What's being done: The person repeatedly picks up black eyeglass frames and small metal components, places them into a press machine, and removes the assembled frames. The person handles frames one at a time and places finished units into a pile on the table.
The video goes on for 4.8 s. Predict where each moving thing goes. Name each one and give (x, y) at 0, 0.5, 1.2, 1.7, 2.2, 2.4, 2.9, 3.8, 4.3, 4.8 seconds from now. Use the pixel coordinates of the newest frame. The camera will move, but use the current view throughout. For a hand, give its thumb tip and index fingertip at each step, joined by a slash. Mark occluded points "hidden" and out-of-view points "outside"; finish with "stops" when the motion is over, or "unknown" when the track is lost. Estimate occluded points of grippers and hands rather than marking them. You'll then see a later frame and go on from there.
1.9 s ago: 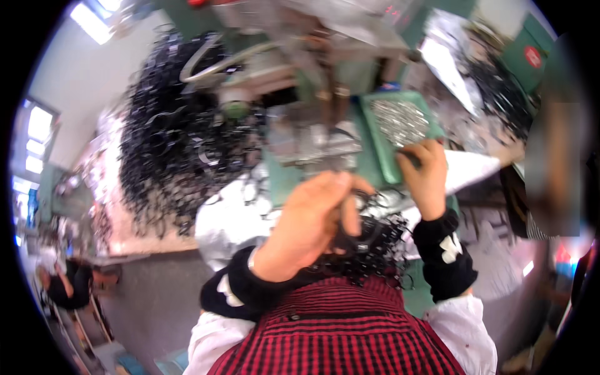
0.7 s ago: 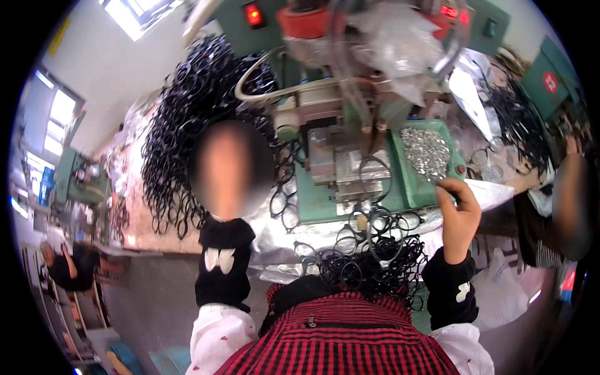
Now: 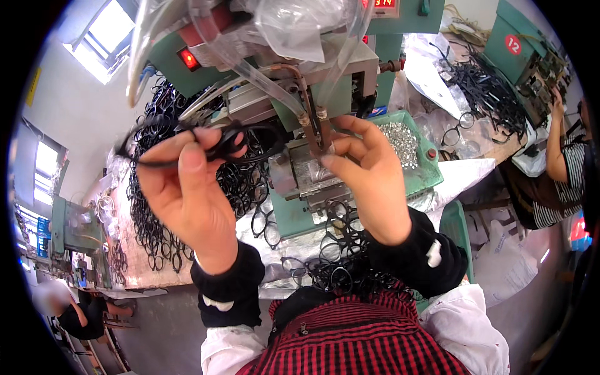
black eyeglass frame: (202, 142) (349, 209) (343, 208) (343, 208) (343, 208) (343, 208) hidden hidden hidden hidden
black eyeglass frame: hidden hidden hidden hidden (232, 198) (201, 182) (345, 207) stops
black eyeglass frame: hidden hidden hidden hidden hidden hidden hidden hidden (203, 207) (239, 204)
left hand: (189, 158)/(185, 149) (346, 218)/(344, 222) (221, 168)/(223, 160) (215, 176)/(216, 174) (221, 195)/(221, 194) (189, 188)/(188, 178) (339, 225)/(340, 225) (189, 185)/(189, 184) (195, 192)/(198, 190) (222, 192)/(229, 187)
right hand: (327, 169)/(336, 125) (413, 168)/(415, 158) (398, 159)/(398, 152) (400, 171)/(401, 165) (341, 161)/(352, 129) (332, 157)/(340, 126) (409, 143)/(413, 121) (398, 148)/(398, 141) (409, 183)/(407, 173) (340, 158)/(350, 126)

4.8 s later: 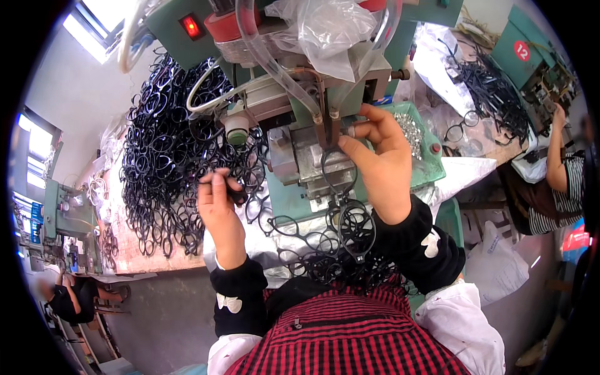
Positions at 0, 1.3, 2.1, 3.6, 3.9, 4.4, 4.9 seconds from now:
black eyeglass frame: (232, 187) (347, 199) (347, 199) hidden hidden hidden hidden
black eyeglass frame: hidden hidden (197, 164) (348, 197) stops
dark purple eyeglass frame: hidden hidden hidden hidden hidden (198, 155) (241, 191)
left hand: (215, 174)/(223, 169) (264, 223)/(268, 219) (199, 178)/(190, 164) (335, 237)/(339, 227) (151, 195)/(148, 186) (191, 167)/(188, 164) (233, 181)/(238, 176)
right hand: (344, 142)/(355, 110) (408, 162)/(411, 159) (410, 178)/(410, 166) (399, 147)/(403, 143) (406, 144)/(405, 138) (438, 176)/(439, 169) (342, 142)/(351, 111)

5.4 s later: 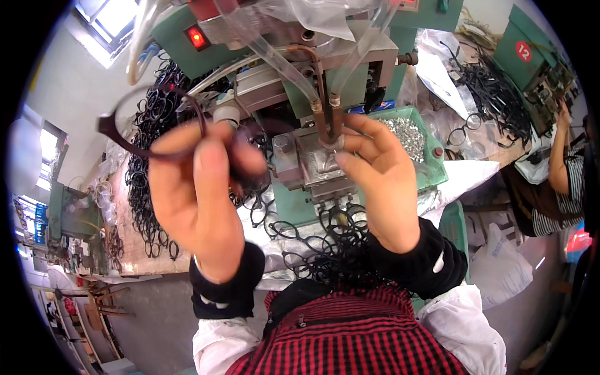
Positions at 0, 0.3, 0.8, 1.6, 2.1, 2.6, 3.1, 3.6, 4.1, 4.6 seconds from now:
dark purple eyeglass frame: (202, 129) (349, 202) (346, 205) (346, 205) (346, 205) hidden hidden hidden hidden hidden
black eyeglass frame: hidden hidden hidden hidden (211, 156) (205, 129) (357, 198) (358, 198) (362, 200) (362, 200)
left hand: (210, 155)/(210, 127) (340, 193)/(358, 206) (288, 253)/(291, 250) (174, 218)/(174, 223) (210, 160)/(208, 162) (192, 134)/(186, 125) (343, 215)/(346, 217) (349, 218)/(351, 215) (183, 187)/(183, 180) (178, 188)/(176, 190)
right hand: (340, 162)/(344, 119) (422, 143)/(426, 123) (405, 148)/(406, 144) (411, 146)/(411, 140) (359, 146)/(359, 131) (337, 150)/(350, 118) (409, 171)/(400, 159) (406, 167)/(409, 165) (402, 157)/(402, 149) (437, 187)/(439, 181)

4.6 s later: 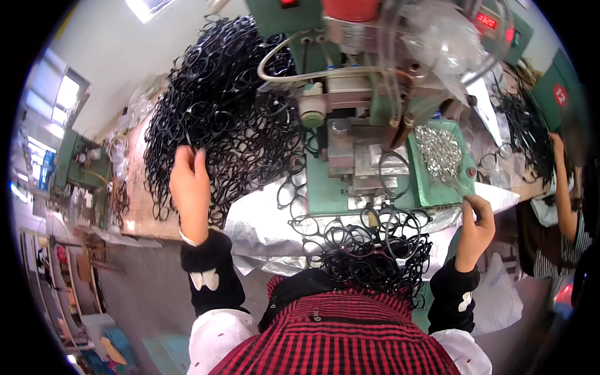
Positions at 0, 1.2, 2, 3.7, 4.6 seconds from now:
black eyeglass frame: (195, 142) (383, 199) (389, 199) hidden hidden
dark purple eyeglass frame: hidden hidden hidden (293, 114) (392, 201)
left hand: (203, 154)/(200, 156) (382, 215)/(389, 217) (199, 161)/(198, 154) (303, 142)/(300, 124) (348, 233)/(354, 223)
right hand: (463, 203)/(466, 198) (457, 152)/(466, 134) (454, 179)/(456, 178) (395, 172)/(409, 127) (446, 179)/(449, 175)

